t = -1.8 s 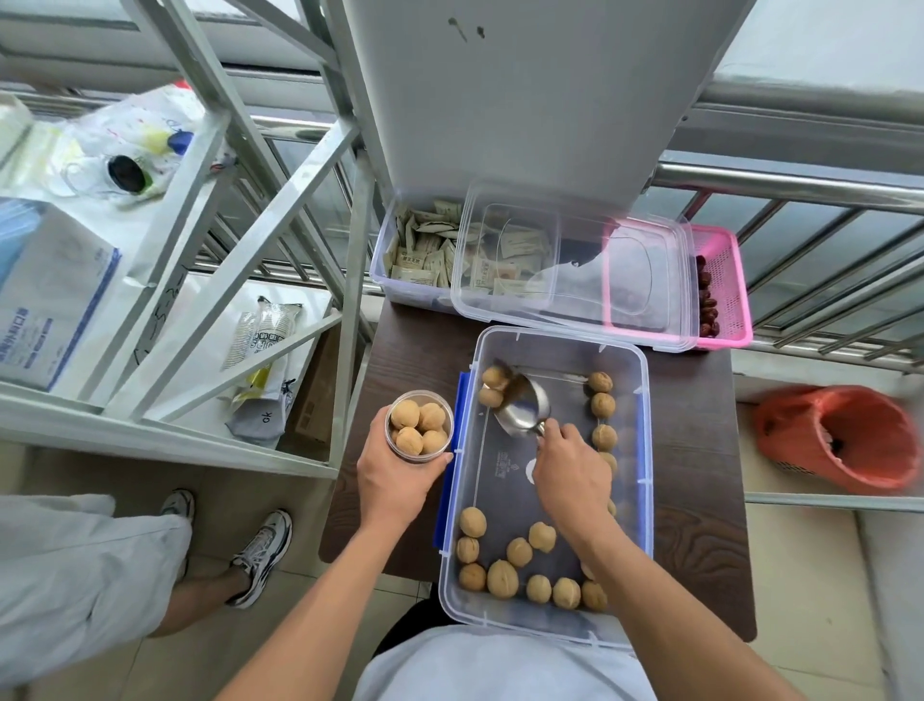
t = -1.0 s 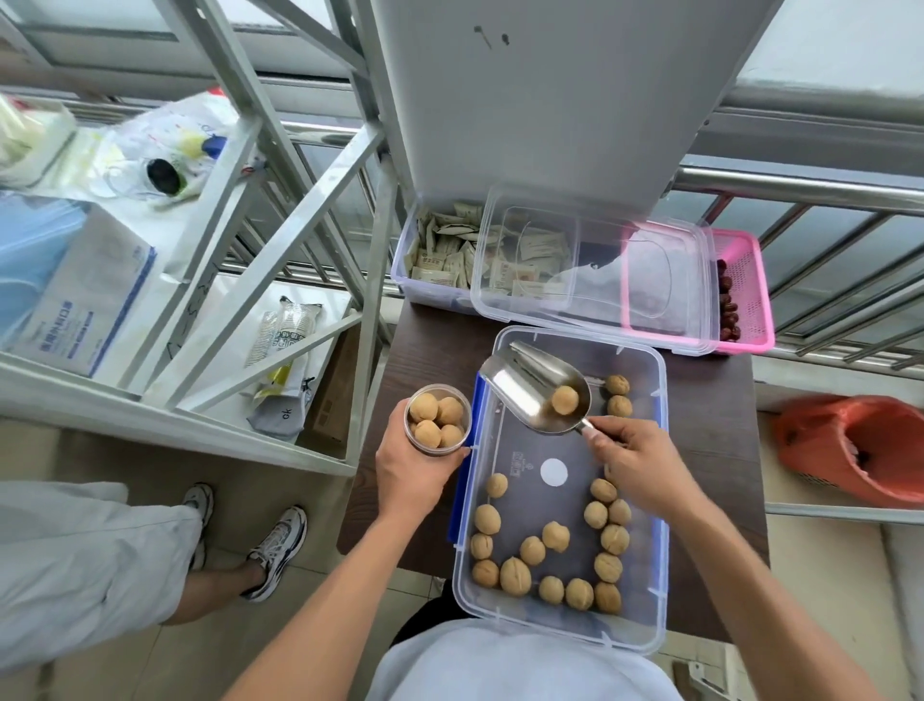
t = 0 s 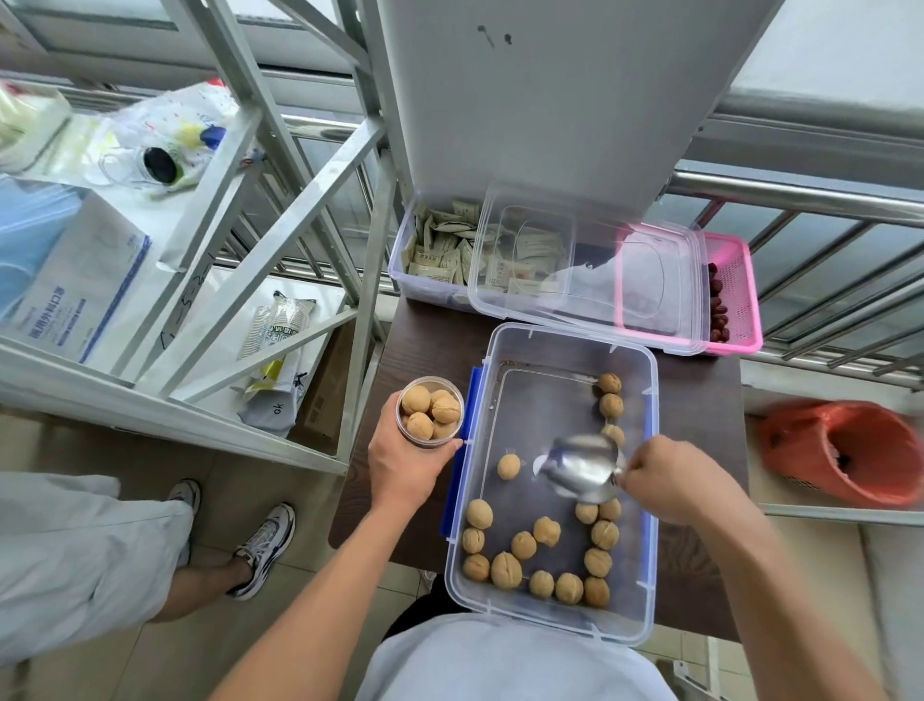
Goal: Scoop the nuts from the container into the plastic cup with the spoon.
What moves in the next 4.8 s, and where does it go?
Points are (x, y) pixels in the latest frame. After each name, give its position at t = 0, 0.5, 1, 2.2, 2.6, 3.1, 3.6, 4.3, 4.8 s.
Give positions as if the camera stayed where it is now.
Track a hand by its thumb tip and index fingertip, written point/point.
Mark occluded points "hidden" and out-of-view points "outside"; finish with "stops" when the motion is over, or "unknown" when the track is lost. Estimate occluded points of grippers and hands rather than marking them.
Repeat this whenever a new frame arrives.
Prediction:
metal scoop: (582, 467) (534, 401) (539, 392) (514, 439) (497, 412) (510, 382) (622, 504) (543, 446) (533, 397)
walnut: (508, 467) (511, 367) (523, 351) (434, 406) hidden hidden hidden hidden hidden
walnut: (479, 513) (479, 513) (479, 513) (479, 513) (479, 513) (479, 513) (479, 513) (479, 513) (513, 365)
walnut: (547, 530) (547, 530) (547, 530) (547, 530) (547, 530) (547, 530) (547, 530) (547, 530) (537, 387)
right hand: (623, 473)/(642, 488) (555, 432)/(557, 457) (556, 433)/(552, 456) (564, 449)/(616, 480) (553, 427)/(572, 454) (557, 415)/(563, 458) (659, 515)/(681, 543) (573, 475)/(576, 499) (554, 434)/(552, 457)

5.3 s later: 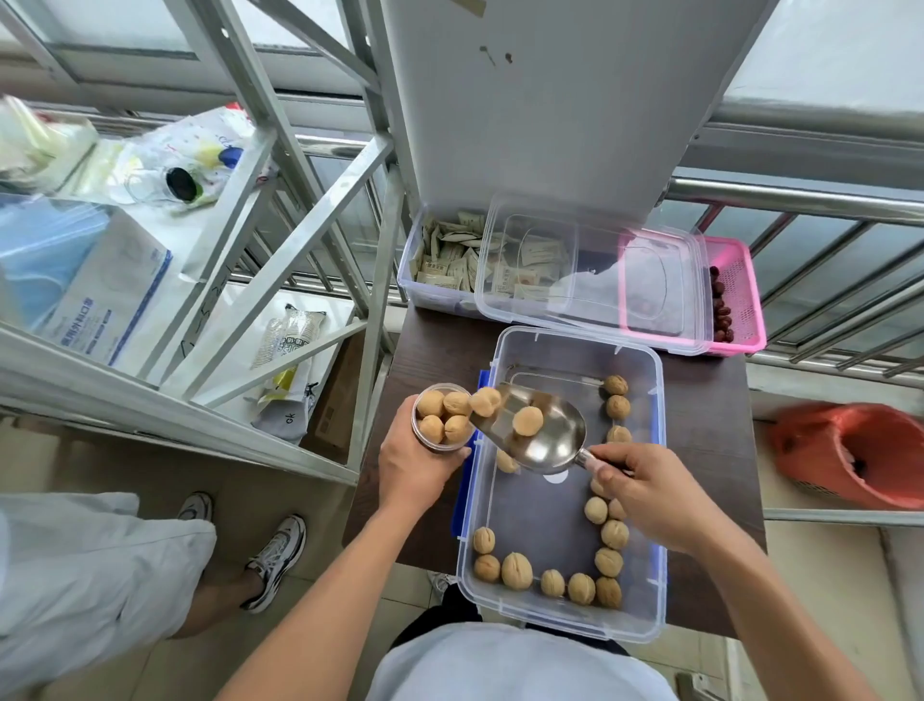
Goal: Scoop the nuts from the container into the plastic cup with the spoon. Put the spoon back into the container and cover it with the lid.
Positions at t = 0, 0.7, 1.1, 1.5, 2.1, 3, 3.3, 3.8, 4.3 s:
metal scoop: (534, 431) (524, 438) (535, 438) (580, 466) (582, 453) (480, 403) (489, 397) (560, 421) (542, 438)
walnut: (485, 402) (442, 401) (433, 398) (436, 398) (432, 401) (427, 409) (430, 406) (422, 408) (416, 415)
walnut: (528, 421) (465, 412) (478, 404) (594, 419) stops
left hand: (471, 454)/(443, 405) (472, 448)/(442, 409) (470, 447)/(442, 403) (473, 452)/(440, 398) (472, 455)/(438, 401) (471, 450)/(434, 406) (470, 452)/(436, 404) (474, 446)/(425, 401) (462, 458)/(392, 409)
right hand: (586, 457)/(583, 474) (579, 444)/(630, 471) (591, 452)/(625, 482) (633, 478)/(668, 512) (621, 477)/(635, 511) (528, 429)/(533, 456) (537, 430)/(535, 454) (582, 469)/(572, 474) (549, 489)/(554, 495)

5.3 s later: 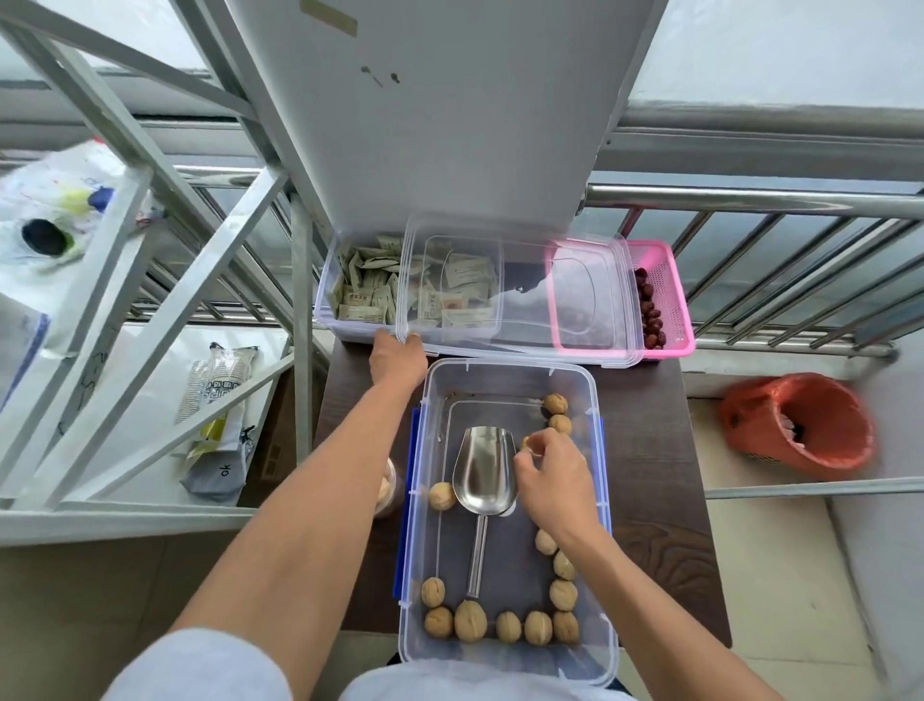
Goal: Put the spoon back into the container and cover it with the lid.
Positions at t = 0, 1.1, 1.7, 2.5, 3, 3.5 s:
clear plastic lid: (518, 290) (495, 242) (513, 507) (511, 511) (520, 511) (520, 510)
left hand: (409, 333)/(395, 338) (401, 339)/(415, 333) (441, 513)/(419, 481) (431, 529)/(406, 486) (445, 524)/(398, 494) (444, 519)/(403, 494)
right hand: (524, 453)/(526, 456) (567, 376)/(595, 347) (585, 470)/(579, 465) (575, 478)/(599, 451) (587, 469)/(602, 486) (591, 471)/(602, 473)

